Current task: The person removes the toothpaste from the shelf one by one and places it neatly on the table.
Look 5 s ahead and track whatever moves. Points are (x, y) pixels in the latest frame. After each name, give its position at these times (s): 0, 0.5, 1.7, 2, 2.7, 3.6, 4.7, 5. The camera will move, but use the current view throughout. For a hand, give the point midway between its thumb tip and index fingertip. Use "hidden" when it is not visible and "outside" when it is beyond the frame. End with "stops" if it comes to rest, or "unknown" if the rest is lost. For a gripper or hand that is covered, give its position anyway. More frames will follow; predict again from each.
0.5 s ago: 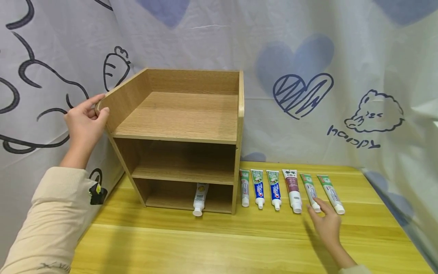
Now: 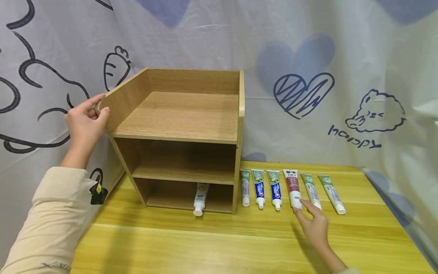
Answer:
right hand: (292, 201) (274, 206) (240, 210) (229, 211) (208, 210) (198, 207) (196, 207) (203, 206)

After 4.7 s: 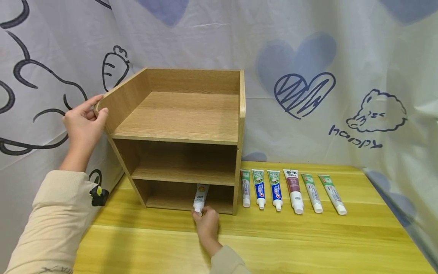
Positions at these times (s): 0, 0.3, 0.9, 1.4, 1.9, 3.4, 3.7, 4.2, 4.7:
white toothpaste tube with green end and yellow emblem: (201, 195) (201, 194) (202, 195) (202, 197) (202, 199) (210, 215) (216, 219) (222, 220) (233, 223)
right hand: (196, 208) (203, 207) (208, 204) (211, 206) (214, 209) (230, 211) (236, 211) (244, 208) (252, 209)

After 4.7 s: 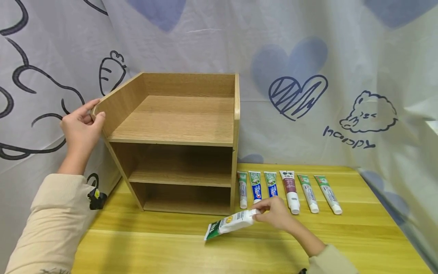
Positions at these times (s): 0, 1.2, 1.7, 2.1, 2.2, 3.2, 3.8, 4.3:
white toothpaste tube with green end and yellow emblem: (231, 224) (261, 221) (270, 219) (277, 211) (279, 210) (301, 193) (325, 193) (342, 194)
right hand: (249, 210) (281, 212) (291, 213) (300, 210) (301, 210) (322, 205) (341, 205) (357, 207)

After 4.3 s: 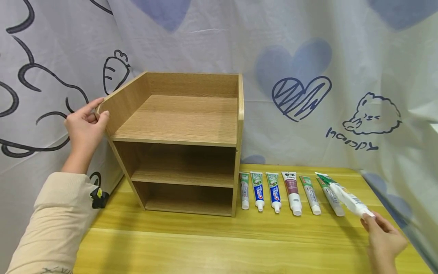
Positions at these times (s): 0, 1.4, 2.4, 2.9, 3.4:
white toothpaste tube with green end and yellow emblem: (344, 196) (356, 197) (352, 197) (350, 195) hidden

